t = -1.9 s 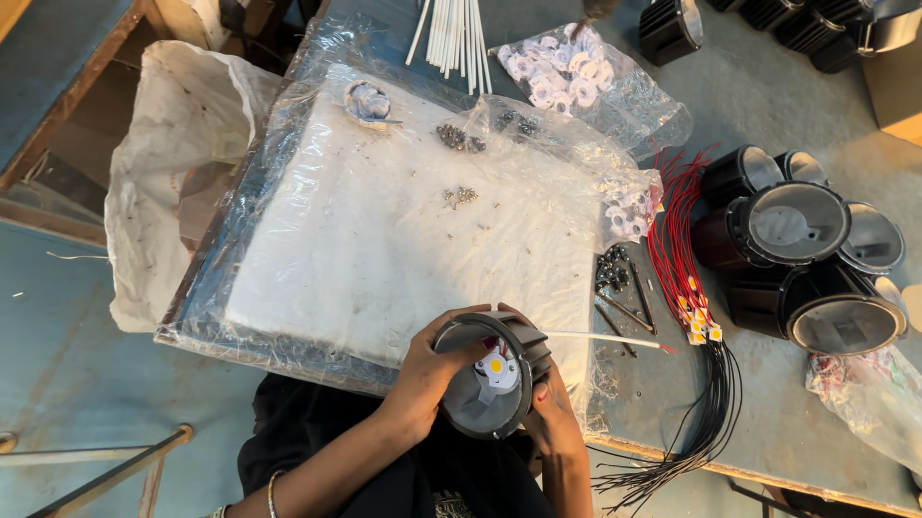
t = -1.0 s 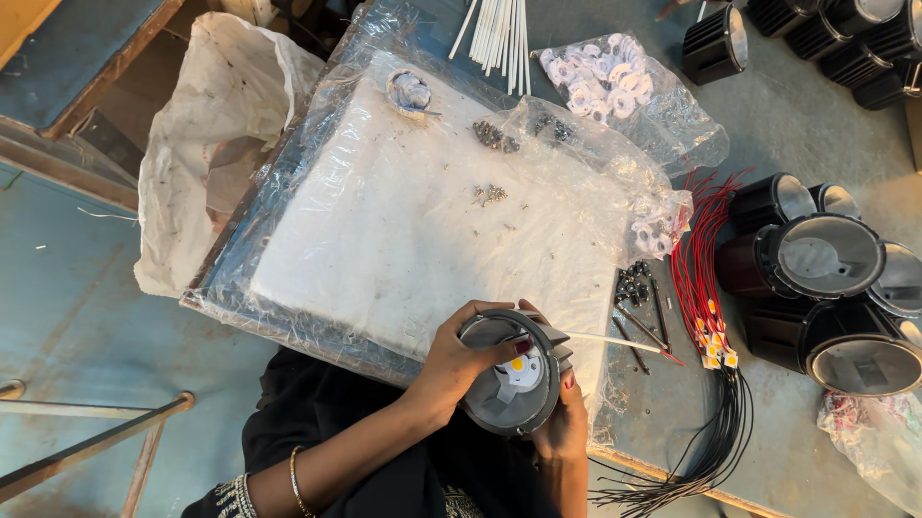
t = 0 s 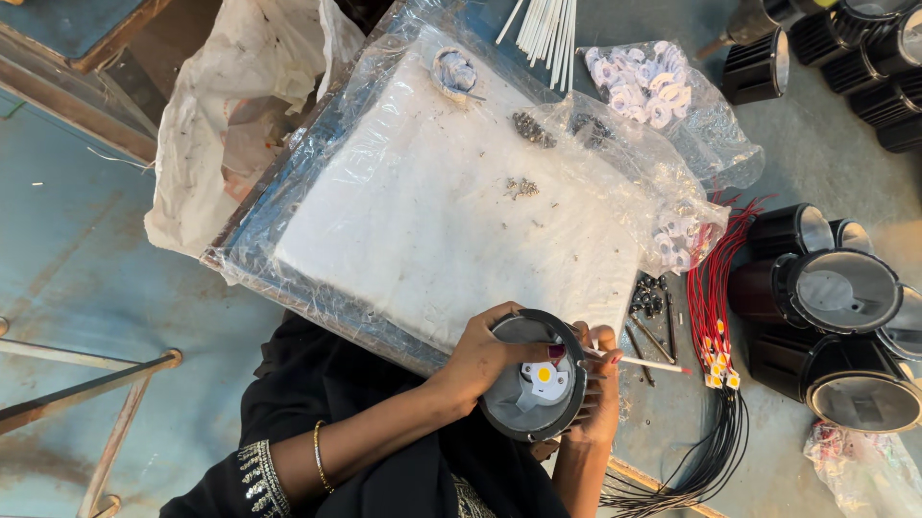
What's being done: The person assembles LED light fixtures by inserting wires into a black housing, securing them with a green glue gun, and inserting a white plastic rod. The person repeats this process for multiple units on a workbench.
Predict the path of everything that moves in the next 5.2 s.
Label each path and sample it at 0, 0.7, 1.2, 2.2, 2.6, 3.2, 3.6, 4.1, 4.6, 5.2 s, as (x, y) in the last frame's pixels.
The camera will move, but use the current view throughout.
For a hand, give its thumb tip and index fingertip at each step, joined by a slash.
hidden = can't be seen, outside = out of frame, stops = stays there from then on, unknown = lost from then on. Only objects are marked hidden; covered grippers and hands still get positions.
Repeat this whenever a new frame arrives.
black finned LED housing with white-sleeved wires: (534, 376) (539, 376) (543, 377) (499, 321) (472, 325) (464, 334) (483, 354) (463, 338) (452, 328) (465, 303)
left hand: (551, 354)/(541, 333) (555, 358)/(548, 337) (553, 349)/(554, 332) (498, 292)/(509, 263) (477, 295)/(487, 268) (469, 305)/(481, 275) (484, 323)/(499, 299) (460, 302)/(493, 328) (450, 295)/(498, 317) (468, 298)/(491, 306)
right hand: (604, 364)/(597, 351) (574, 348)/(574, 349) (609, 355)/(583, 343) (580, 346)/(542, 288) (604, 316)/(600, 286) (647, 332)/(644, 330) (679, 327)/(665, 313) (538, 334)/(537, 322) (525, 333)/(530, 322) (435, 370)/(534, 297)

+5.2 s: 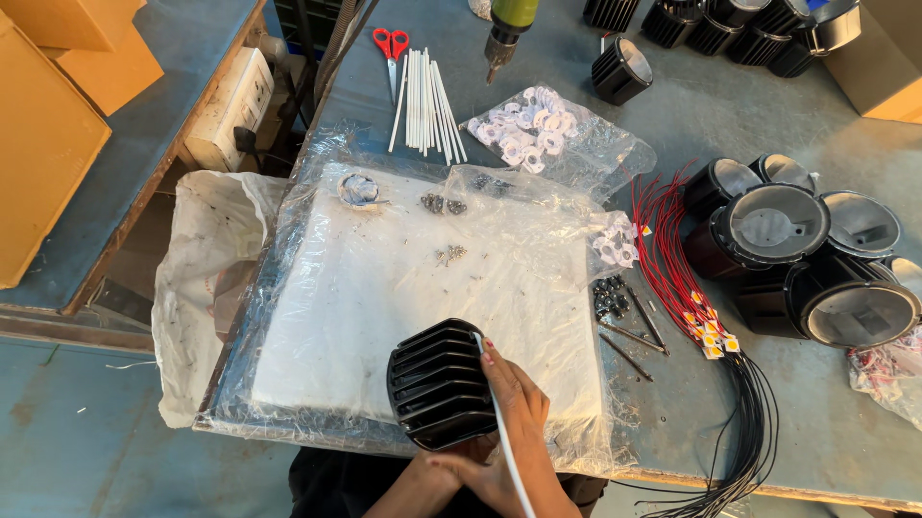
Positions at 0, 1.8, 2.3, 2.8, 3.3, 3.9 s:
black finned LED housing with white-sleeved wires: (444, 384) (471, 360) (477, 356) stops
green electric screwdriver: (511, 14) (493, 4) (448, 171) (488, 199) (449, 209) (442, 218)
left hand: (454, 375)/(479, 374) (478, 422)/(486, 341) (492, 415)/(495, 337) stops
right hand: (428, 465)/(491, 356) outside (643, 237)/(575, 231) (648, 265)/(589, 245) (589, 252)/(590, 241) (640, 265)/(589, 246)

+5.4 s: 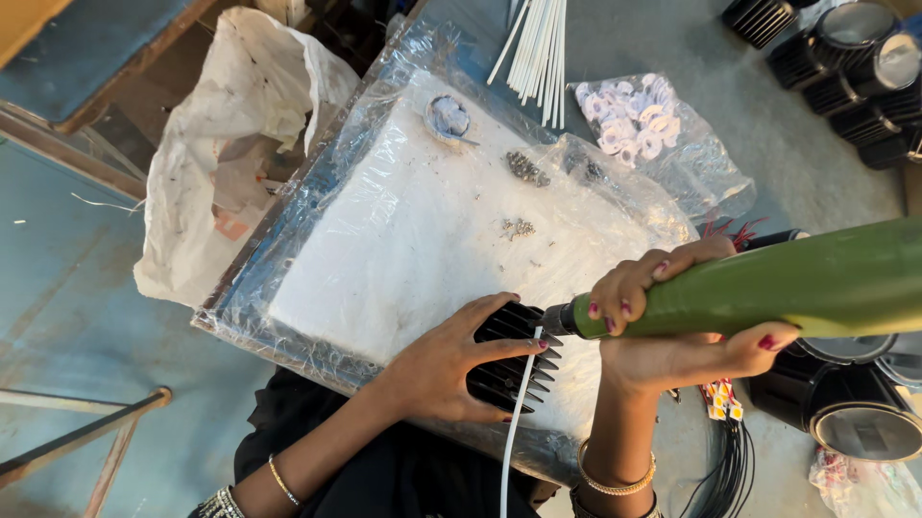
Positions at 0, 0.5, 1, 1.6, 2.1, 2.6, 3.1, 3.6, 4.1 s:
black finned LED housing with white-sleeved wires: (511, 358) (511, 361) (513, 358) (512, 357) (513, 358) (514, 359) (510, 360) (511, 372) (508, 380)
green electric screwdriver: (756, 289) (771, 306) (755, 292) (758, 266) (793, 299) (779, 298) (788, 294) outside outside
left hand: (512, 421)/(541, 347) (510, 422)/(540, 349) (512, 422)/(543, 349) (508, 419)/(540, 346) (509, 421)/(540, 346) (510, 420)/(542, 345) (501, 423)/(535, 347) (502, 437)/(532, 363) (493, 447)/(525, 376)
right hand: (790, 348)/(663, 285) (830, 373)/(692, 291) (808, 359)/(680, 284) (774, 325)/(653, 262) (848, 360)/(699, 288) (812, 368)/(685, 288) (815, 365)/(669, 295) outside/(827, 202) outside

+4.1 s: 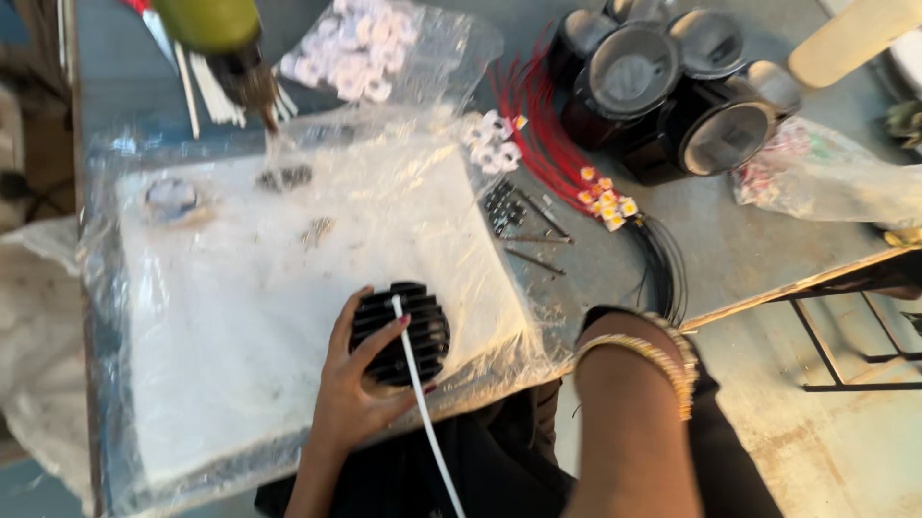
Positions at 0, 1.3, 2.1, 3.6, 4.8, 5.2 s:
black finned LED housing with white-sleeved wires: (399, 334) (405, 323) (406, 324) stops
green electric screwdriver: (213, 29) (213, 29) (213, 29) outside (404, 160) (393, 171)
left hand: (433, 391)/(407, 319) (435, 378)/(415, 310) (435, 376)/(418, 309) (403, 283)/(411, 274) (415, 281)/(420, 276) (412, 282)/(418, 275)
right hand: (394, 448)/(428, 382) (534, 182)/(534, 172) (426, 291)/(408, 278) outside (493, 195)/(449, 173) (481, 195)/(452, 177)

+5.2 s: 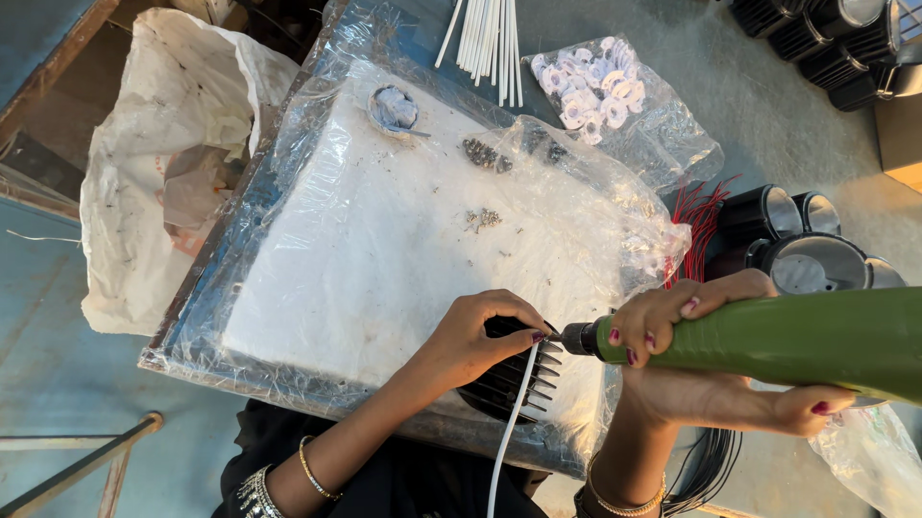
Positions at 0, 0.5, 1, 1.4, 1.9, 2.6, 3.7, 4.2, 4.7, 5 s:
black finned LED housing with white-sleeved wires: (509, 371) (510, 372) (507, 374) (507, 374) (508, 372) (514, 366) (517, 366) (520, 364) (528, 340) (533, 321)
green electric screwdriver: (764, 337) (754, 341) (756, 338) (762, 324) (749, 308) (745, 306) (761, 337) (760, 338) (816, 284) (851, 289)
left hand: (535, 341)/(537, 336) (536, 342)/(539, 338) (537, 343)/(542, 336) (529, 336)/(543, 333) (527, 335)/(545, 327) (510, 430)/(514, 306) (511, 428)/(520, 310) (516, 429)/(522, 310) (539, 376)/(518, 280) (549, 325)/(520, 272)
right hand: (835, 419)/(695, 315) (840, 403)/(696, 319) (825, 409)/(691, 309) (836, 411)/(690, 302) (743, 322)/(692, 280) (642, 283)/(668, 283) (681, 295)/(706, 298) (679, 298)/(701, 297) outside/(856, 285) outside/(880, 282)

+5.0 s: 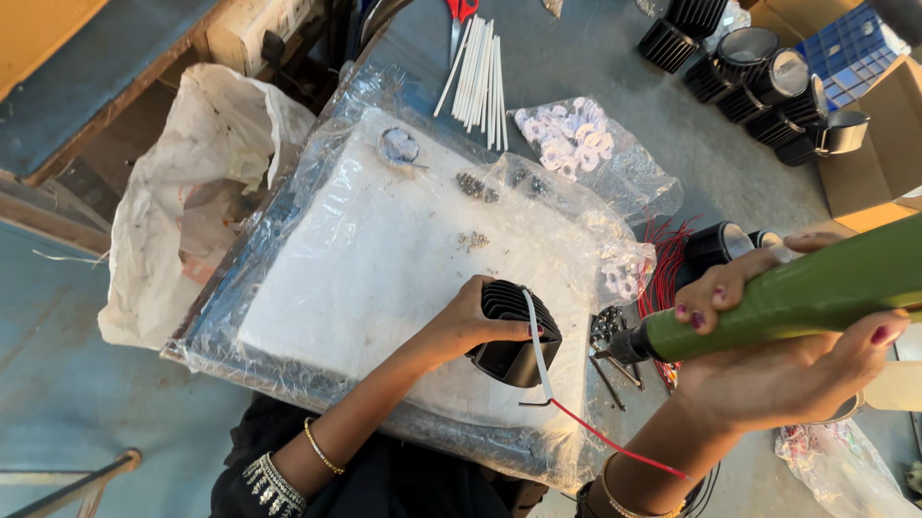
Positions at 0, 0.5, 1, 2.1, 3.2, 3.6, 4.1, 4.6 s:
black finned LED housing with white-sleeved wires: (514, 332) (502, 369) (505, 371) (506, 371) (508, 368) stops
green electric screwdriver: (785, 299) (726, 280) (712, 298) (717, 298) (719, 303) (716, 295) (699, 283) (702, 277)
left hand: (527, 331)/(504, 291) (495, 420)/(500, 319) (499, 423)/(503, 323) (501, 423)/(502, 323) (501, 421)/(504, 318) stops
right hand: (885, 331)/(779, 268) (803, 326)/(674, 276) (771, 352)/(661, 299) (759, 354)/(665, 291) (742, 348)/(652, 295) (748, 343)/(656, 286) (755, 334)/(639, 283) (751, 336)/(646, 279)

